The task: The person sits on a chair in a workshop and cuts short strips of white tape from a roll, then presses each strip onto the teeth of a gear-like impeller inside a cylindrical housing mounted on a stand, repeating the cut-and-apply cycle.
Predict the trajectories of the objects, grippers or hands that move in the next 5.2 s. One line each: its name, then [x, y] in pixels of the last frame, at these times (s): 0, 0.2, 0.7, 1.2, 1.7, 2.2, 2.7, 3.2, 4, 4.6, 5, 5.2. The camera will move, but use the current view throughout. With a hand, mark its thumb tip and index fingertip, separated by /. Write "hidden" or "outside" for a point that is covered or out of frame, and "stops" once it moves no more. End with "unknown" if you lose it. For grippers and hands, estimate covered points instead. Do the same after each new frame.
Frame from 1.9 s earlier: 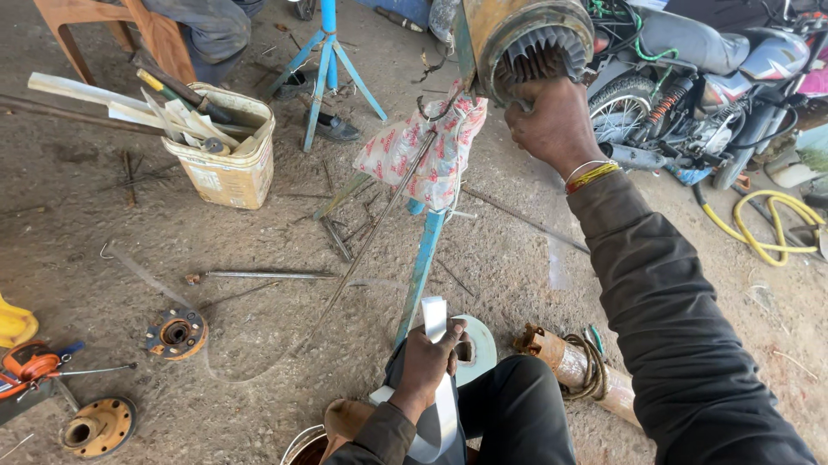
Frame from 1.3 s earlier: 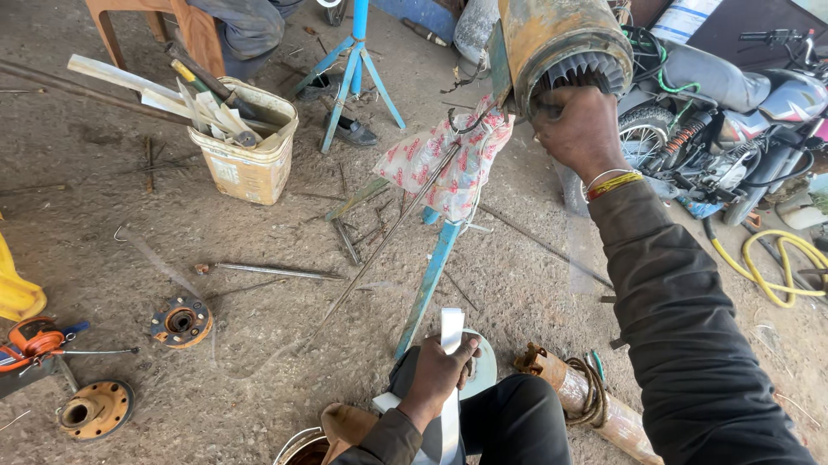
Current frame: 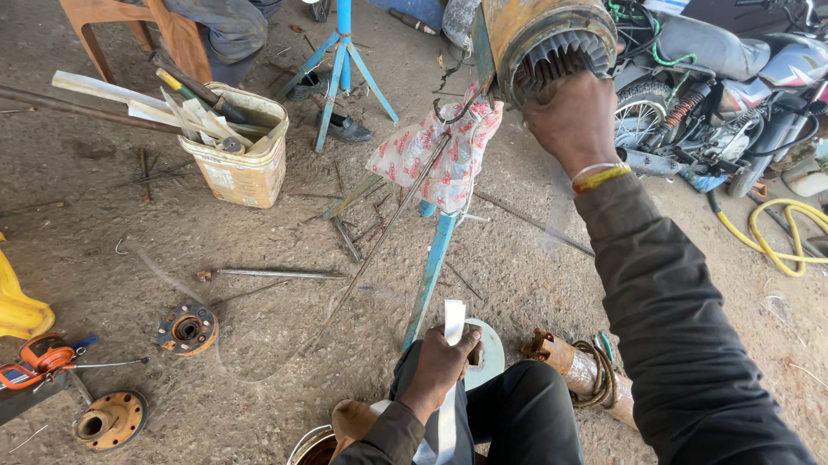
bundle of white insulation strips: [450, 381] [450, 382] [445, 385] [445, 389] [438, 386] [432, 384] [432, 387] [443, 340] [429, 460] [495, 429] [475, 432] [469, 432]
translucent insulation strip: hidden hidden hidden hidden hidden hidden hidden hidden [596, 446] [503, 460] [513, 457] [516, 458]
left hand: [479, 331]/[482, 336] [479, 331]/[480, 339] [472, 331]/[474, 335] [470, 333]/[474, 337] [468, 333]/[470, 336] [463, 335]/[466, 338] [465, 336]/[466, 338] [452, 327]/[470, 327] outside [513, 452]/[506, 437] outside/[503, 439] [502, 454]/[500, 439]
right hand: [527, 96]/[534, 103] [520, 113]/[534, 114] [522, 101]/[534, 108] [529, 101]/[540, 111] [522, 95]/[531, 107] [520, 117]/[521, 104] [525, 114]/[518, 108] [520, 195]/[519, 190] [641, 363]/[630, 365] outside/[507, 419] outside/[520, 445] outside/[521, 444]

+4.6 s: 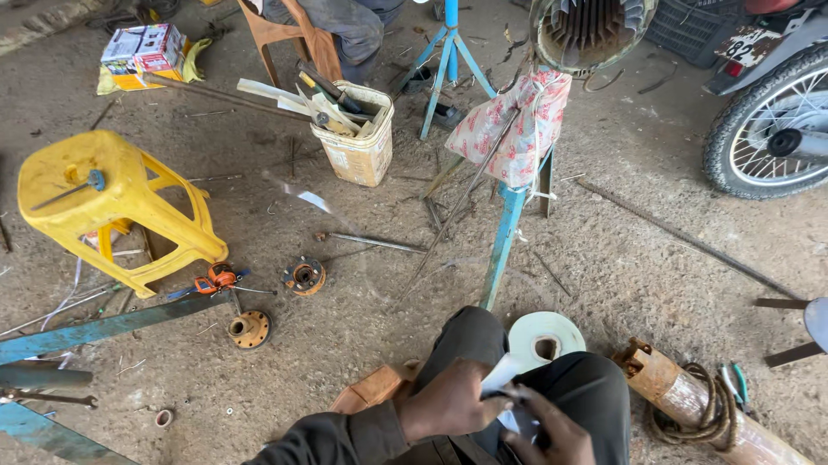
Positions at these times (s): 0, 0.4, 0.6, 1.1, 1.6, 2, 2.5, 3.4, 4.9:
bundle of white insulation strips: [498, 378] [474, 373] [468, 371] [470, 356] [475, 343] [480, 338] [484, 346] [465, 370] [492, 305]
translucent insulation strip: [510, 416] [509, 407] [509, 406] [481, 437] [509, 388] [513, 389] [518, 388] [563, 244] [609, 178]
left hand: [510, 402]/[509, 390] [496, 409]/[503, 389] [494, 398]/[500, 387] [500, 389]/[504, 381] [500, 376]/[503, 373] [503, 369]/[508, 368] [509, 371]/[517, 372] [493, 306]/[499, 308] [507, 308]/[517, 306]
right hand: [510, 427]/[529, 386] [508, 431]/[520, 398] [505, 423]/[518, 396] [507, 416]/[515, 391] [508, 418]/[511, 393] [515, 424]/[517, 401] [525, 418]/[526, 394] [568, 268]/[567, 249] [567, 53]/[582, 10]

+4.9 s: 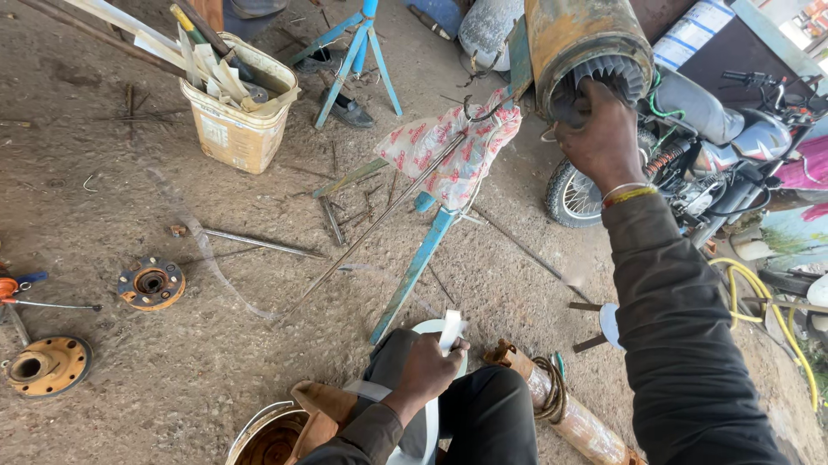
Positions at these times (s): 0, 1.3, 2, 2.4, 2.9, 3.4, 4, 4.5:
bundle of white insulation strips: [446, 342] [447, 346] [449, 346] [451, 343] [451, 342] [449, 346] [441, 360] [441, 358]
translucent insulation strip: [572, 239] [568, 221] [570, 210] [578, 144] [577, 137] [582, 117] [576, 115] hidden
left hand: [464, 347]/[469, 343] [467, 353]/[471, 350] [469, 355]/[471, 351] [470, 354]/[472, 352] [468, 354]/[470, 353] [470, 357]/[472, 356] [468, 357]/[466, 364] [464, 360]/[465, 365]
right hand: [557, 122]/[575, 88] [552, 119]/[578, 79] [564, 134]/[587, 92] [567, 141]/[586, 106] [566, 156]/[582, 160] [564, 127]/[581, 135] [565, 126]/[571, 116] [562, 152]/[569, 134]

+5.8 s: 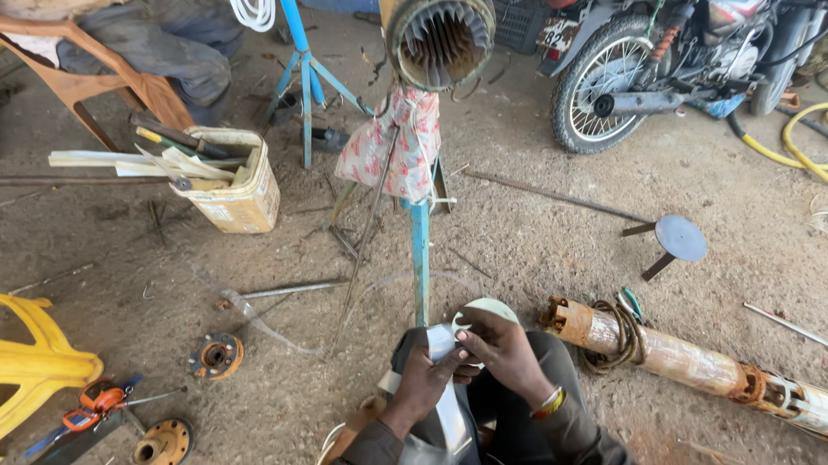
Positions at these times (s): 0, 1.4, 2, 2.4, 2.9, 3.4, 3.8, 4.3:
bundle of white insulation strips: [444, 368] [449, 369] [447, 358] [437, 357] [430, 352] stops
translucent insulation strip: [459, 328] [526, 383] [471, 362] [470, 367] [466, 396] [469, 375] stops
left hand: [462, 347]/[469, 345] [477, 383]/[478, 379] [467, 370]/[466, 363] [464, 371]/[468, 362] [459, 365]/[461, 360] [460, 364]/[462, 359] [457, 358]/[460, 358] [457, 359]/[462, 352]
right hand: [462, 333]/[458, 315] [580, 329]/[570, 316] [476, 399]/[479, 352] [479, 385]/[479, 362] [479, 400]/[471, 378] [480, 393]/[472, 375] stops

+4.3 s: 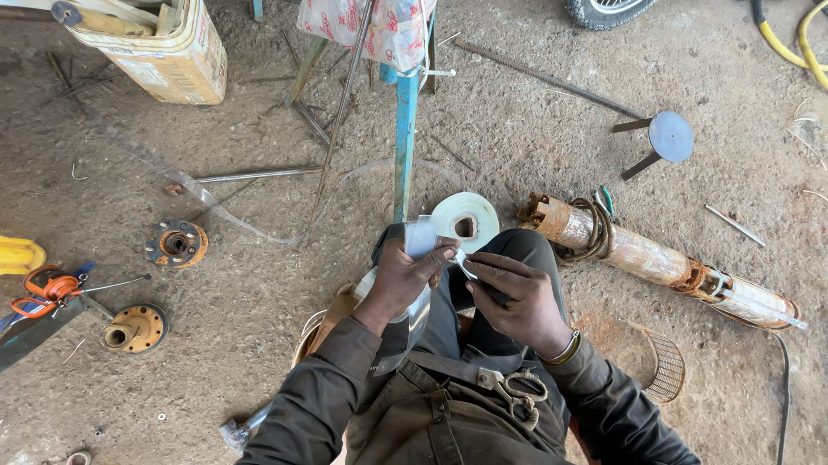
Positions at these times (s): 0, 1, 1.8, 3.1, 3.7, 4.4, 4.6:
bundle of white insulation strips: [419, 242] [419, 249] [411, 233] [434, 217] stops
translucent insulation strip: [464, 265] [461, 273] [459, 260] outside outside [562, 6] outside
left hand: [451, 253]/[456, 246] [453, 261]/[454, 252] [445, 240]/[446, 235] [458, 225]/[457, 221] stops
right hand: [472, 287]/[467, 265] [471, 290]/[466, 268] [468, 282]/[464, 260] outside outside outside outside

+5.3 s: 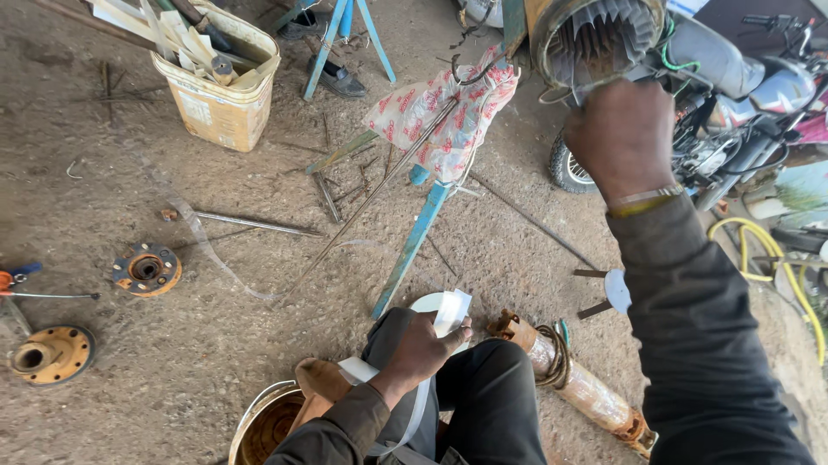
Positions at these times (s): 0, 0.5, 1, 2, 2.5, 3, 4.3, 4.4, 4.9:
bundle of white insulation strips: [446, 319] [438, 320] [432, 323] [428, 325] [432, 319] [408, 374] [445, 357] [443, 357] [434, 347]
translucent insulation strip: [578, 96] [578, 84] [581, 77] hidden hidden hidden hidden hidden hidden
translucent insulation strip: hidden hidden hidden hidden hidden [503, 397] [473, 382] [475, 380] [469, 378]
left hand: [471, 329]/[468, 323] [465, 326]/[466, 324] [461, 327]/[461, 326] [454, 324]/[457, 324] [452, 322]/[460, 321] [457, 413]/[451, 409] [468, 377]/[469, 370] [467, 373]/[466, 366] [460, 365]/[461, 362]
right hand: [580, 106]/[594, 117] [568, 113]/[583, 125] [566, 106]/[575, 116] [579, 92]/[580, 88] [470, 297]/[468, 279] [611, 351]/[605, 348] [475, 395]/[476, 369] [475, 394]/[479, 368] [483, 415]/[480, 387]

